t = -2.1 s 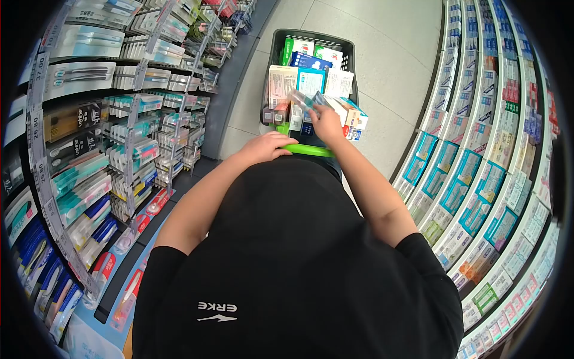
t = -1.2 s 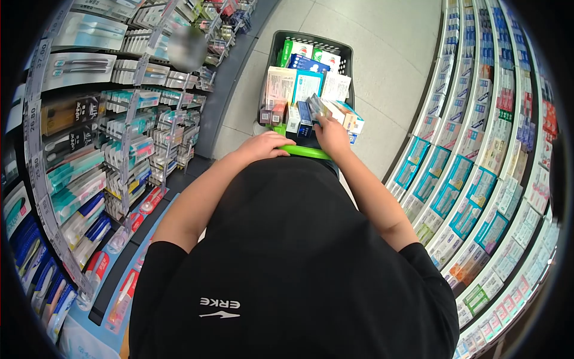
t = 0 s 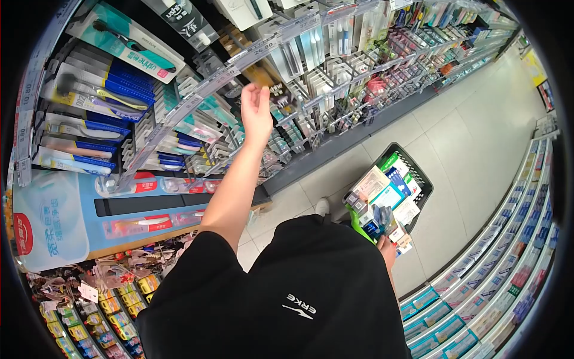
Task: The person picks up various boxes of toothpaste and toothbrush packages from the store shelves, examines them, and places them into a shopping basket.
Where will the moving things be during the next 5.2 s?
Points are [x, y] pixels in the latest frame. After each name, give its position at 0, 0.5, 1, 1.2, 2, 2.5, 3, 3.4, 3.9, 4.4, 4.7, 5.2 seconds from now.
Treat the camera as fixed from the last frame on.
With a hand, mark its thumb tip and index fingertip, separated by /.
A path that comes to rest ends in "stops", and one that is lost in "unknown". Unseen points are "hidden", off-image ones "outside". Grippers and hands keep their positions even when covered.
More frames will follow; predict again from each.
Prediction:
black shopping basket with green handle: [391, 195] [389, 198] [399, 199] [399, 199] [396, 200] [397, 199] [406, 194] [417, 186] [428, 182] [442, 175] [451, 166] [467, 149]
gold toothbrush package: [256, 76] [283, 90] [374, 231] [387, 219] [390, 209] [406, 201] stops
left hand: [265, 88]/[261, 85] [277, 102]/[278, 98] [366, 223]/[368, 218] [374, 212]/[380, 194] [356, 241]/[369, 232] [360, 245]/[369, 240] [367, 225]/[369, 222] [372, 206]/[371, 206] [387, 189]/[384, 187] [407, 172]/[404, 171] [419, 165]/[416, 163] [444, 156]/[441, 156]
right hand: [383, 236]/[381, 241] [380, 236]/[380, 242] [373, 248]/[380, 226] [386, 240]/[394, 224] [379, 226]/[384, 224] [374, 249]/[378, 250] [382, 239]/[386, 244] [389, 230]/[390, 223] [400, 218]/[405, 208] [418, 203]/[423, 193] [433, 195]/[437, 188] [449, 176]/[451, 176]

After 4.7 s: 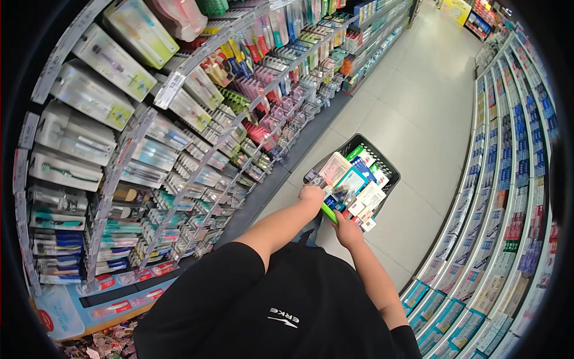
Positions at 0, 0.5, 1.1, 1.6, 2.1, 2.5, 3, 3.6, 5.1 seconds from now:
black shopping basket with green handle: [353, 182] [372, 152] [390, 128] [399, 114] [409, 95] [413, 82] [416, 66] [420, 58] [418, 48]
left hand: [315, 197]/[314, 195] [342, 174]/[341, 175] [365, 151]/[367, 148] [381, 134]/[381, 132] [394, 113]/[393, 112] [401, 95]/[400, 94] [409, 76]/[409, 76] [380, 23]/[378, 21] outside
right hand: [333, 226]/[337, 215] [353, 194]/[358, 192] [383, 169]/[383, 169] [399, 151]/[397, 151] [411, 126]/[408, 127] [419, 108]/[415, 108] [423, 90]/[420, 91] [425, 75]/[424, 76] [424, 60]/[427, 63]

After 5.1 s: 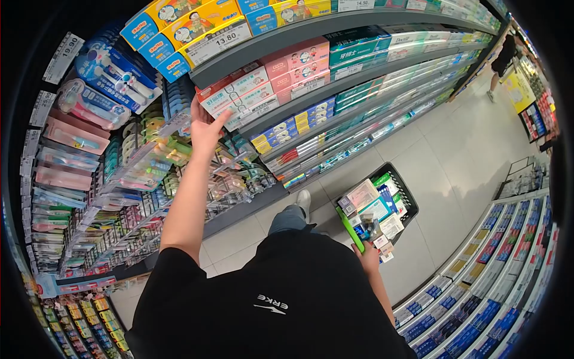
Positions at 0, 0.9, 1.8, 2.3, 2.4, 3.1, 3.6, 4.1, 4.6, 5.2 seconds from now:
black shopping basket with green handle: [377, 207] [381, 209] [384, 211] [386, 211] [386, 213] [392, 216] [393, 217] [393, 218] [393, 217] [401, 206]
left hand: [229, 112]/[202, 92] [304, 113]/[305, 89] [314, 72]/[301, 31] [316, 75]/[294, 35] [314, 75]/[291, 41] [306, 68]/[289, 36] [307, 67]/[294, 36] [357, 115]/[375, 77] [346, 232]/[353, 222] [359, 214]/[358, 207]
right hand: [353, 246]/[362, 246] [352, 245]/[361, 250] [352, 245]/[361, 249] [353, 246]/[361, 248] [353, 246]/[360, 246] [353, 246]/[360, 249] [353, 246]/[359, 249] [353, 247]/[360, 250] [354, 246]/[361, 248] [367, 232]/[371, 234]

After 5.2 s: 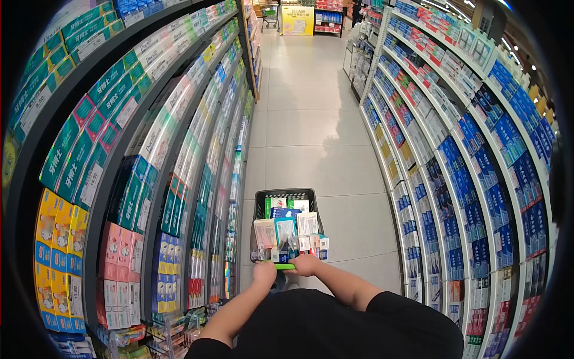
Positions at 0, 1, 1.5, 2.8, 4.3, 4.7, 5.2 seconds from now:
black shopping basket with green handle: [286, 227] [279, 181] [275, 166] [271, 134] [275, 133] [269, 121] [269, 121]
white and green Doctor toothpaste box: hidden [151, 132] [151, 132] [144, 140] [184, 132] [254, 137] [256, 135]
left hand: [270, 268]/[265, 264] [269, 220]/[266, 221] [270, 200]/[267, 201] [175, 100]/[160, 96] [188, 123]/[176, 112] [249, 135]/[242, 126] [252, 124]/[251, 126]
right hand: [286, 273]/[293, 267] [285, 224]/[293, 221] [287, 205]/[294, 202] [281, 159]/[287, 159] [282, 161]/[285, 160] [273, 131]/[271, 132] [261, 111]/[262, 112]

